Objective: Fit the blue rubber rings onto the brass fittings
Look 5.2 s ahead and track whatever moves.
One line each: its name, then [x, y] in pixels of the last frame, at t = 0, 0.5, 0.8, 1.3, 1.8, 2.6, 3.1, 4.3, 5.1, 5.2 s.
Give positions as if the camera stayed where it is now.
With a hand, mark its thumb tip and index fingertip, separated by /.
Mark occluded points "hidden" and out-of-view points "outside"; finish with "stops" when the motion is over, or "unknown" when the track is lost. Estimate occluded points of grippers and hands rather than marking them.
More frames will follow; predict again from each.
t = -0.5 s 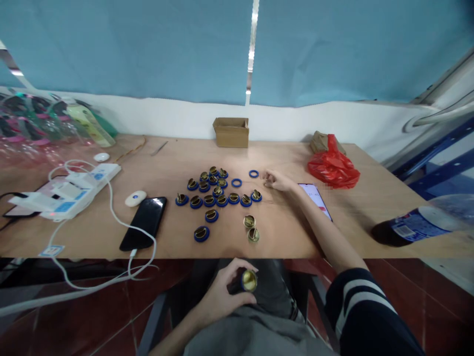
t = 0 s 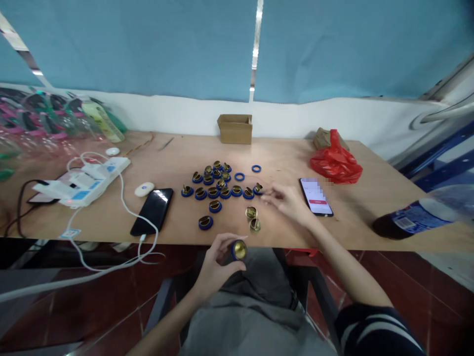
brass fitting with blue ring: [238, 250] [243, 262] [245, 274] [248, 284] [249, 290] [254, 291] [252, 290] [249, 285] [229, 217] [228, 217]
left hand: [246, 266]/[237, 242] [251, 284]/[245, 253] [254, 299]/[247, 265] [257, 307]/[253, 276] [260, 309]/[256, 281] [244, 296]/[258, 289] [243, 295]/[257, 289] [254, 293]/[253, 275] [230, 221]/[235, 209] [238, 224]/[241, 210]
right hand: [262, 196]/[261, 194] [259, 272]/[258, 270] [262, 289]/[260, 287] [256, 300]/[260, 290] [252, 305]/[261, 298] [252, 306]/[257, 313] [252, 304]/[254, 313] [257, 281]/[266, 286] [269, 188]/[267, 189] [267, 176]/[262, 174]

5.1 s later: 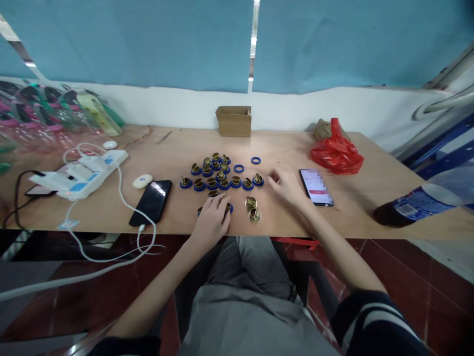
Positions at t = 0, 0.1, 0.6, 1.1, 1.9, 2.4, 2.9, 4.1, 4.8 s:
brass fitting: [255, 215] [255, 215] [253, 213] [243, 174] [251, 164] [249, 168] [252, 172] stops
left hand: [230, 211]/[234, 199] [237, 214]/[240, 200] [256, 219]/[250, 213] [247, 180]/[244, 171] [247, 164]/[251, 157] [245, 167]/[246, 156] [247, 171]/[250, 163] [248, 172]/[253, 167] [246, 173]/[250, 170]
right hand: [269, 178]/[267, 180] [266, 167]/[262, 166] [255, 162]/[249, 155] [256, 164]/[259, 163] [252, 170]/[248, 155] [255, 171]/[249, 159] [257, 172]/[250, 167] [258, 173]/[251, 169] [256, 172]/[254, 173]

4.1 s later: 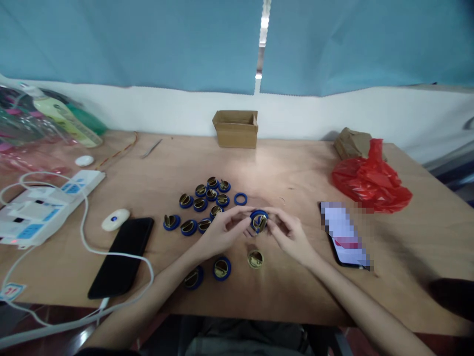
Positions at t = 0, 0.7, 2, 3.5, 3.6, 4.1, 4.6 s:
brass fitting: [259, 222] [257, 223] [247, 212] [251, 221] [251, 221] [249, 222] [253, 222]
blue rubber ring: [258, 217] [257, 217] [243, 211] [253, 220] stops
left hand: [253, 222]/[260, 212] [250, 220]/[256, 214] [245, 215]/[242, 207] [255, 227]/[260, 214] stops
right hand: [267, 222]/[258, 214] [264, 220]/[261, 220] [284, 205]/[282, 202] [261, 229]/[263, 229] [260, 230]/[262, 231] [257, 231]/[258, 234] [258, 232]/[255, 236]

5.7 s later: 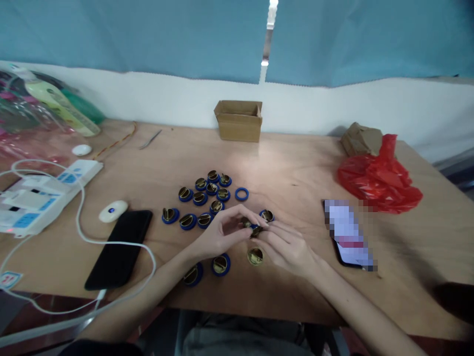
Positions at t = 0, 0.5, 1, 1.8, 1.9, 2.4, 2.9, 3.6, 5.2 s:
brass fitting: [252, 226] [253, 226] [252, 226] [253, 224] [253, 223] [253, 223] [253, 221] [230, 238] [230, 243]
brass fitting: [256, 256] [256, 256] [256, 256] [256, 256] [256, 256] [256, 256] [256, 256] [255, 257] [225, 191]
blue rubber ring: hidden hidden [256, 229] [252, 222] [251, 221] [255, 224] [257, 222] [232, 242] [231, 245]
left hand: [252, 232]/[258, 227] [254, 232]/[259, 228] [254, 232]/[259, 229] [253, 225]/[258, 223] [252, 222]/[258, 219] [254, 224]/[259, 216] [259, 234]/[260, 219] [233, 248]/[235, 241] [235, 196]/[233, 183]
right hand: [257, 239]/[259, 246] [263, 236]/[261, 245] [259, 238]/[261, 248] [258, 237]/[255, 240] [260, 233]/[258, 232] [261, 224]/[271, 235] [262, 225]/[271, 231] [257, 251]/[261, 244] [238, 196]/[232, 190]

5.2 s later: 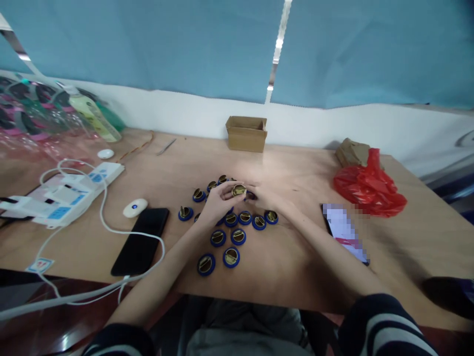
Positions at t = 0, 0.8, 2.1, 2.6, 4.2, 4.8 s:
brass fitting: [238, 191] [254, 209] [268, 211] [268, 213] [267, 215] [269, 218]
blue rubber ring: [250, 195] [263, 210] [266, 210] [266, 212] stops
left hand: [247, 196]/[243, 185] [265, 220]/[262, 205] [264, 215]/[269, 207] [265, 217]/[270, 210] [263, 211]/[268, 211] [265, 214]/[265, 216]
right hand: [246, 198]/[240, 193] [268, 218]/[266, 213] [273, 213]/[265, 209] [273, 214]/[268, 211] unknown

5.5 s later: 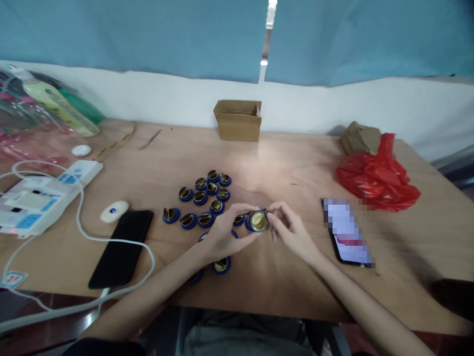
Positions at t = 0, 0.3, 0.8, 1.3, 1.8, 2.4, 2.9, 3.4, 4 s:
brass fitting: [258, 222] [253, 219] [241, 205] [238, 199] [243, 206] [244, 206] stops
blue rubber ring: [256, 221] [252, 220] [244, 205] [241, 198] [246, 205] stops
brass fitting with blue ring: [267, 216] [267, 216] [264, 215] [264, 214] [264, 214] [265, 214] [266, 214] [261, 220] [257, 215]
left hand: [258, 231]/[256, 209] [255, 227]/[252, 206] [244, 210]/[249, 200] [242, 204]/[243, 193] [248, 208]/[250, 200] [248, 210]/[249, 202] [245, 210]/[249, 200] [257, 222]/[256, 215] [255, 223]/[259, 212]
right hand: [267, 212]/[266, 216] [273, 206]/[277, 219] [267, 212]/[271, 215] [269, 211]/[270, 218] [268, 212]/[268, 218] [270, 211]/[269, 216] [270, 212]/[272, 219] [269, 213]/[272, 221] [265, 223]/[266, 214]

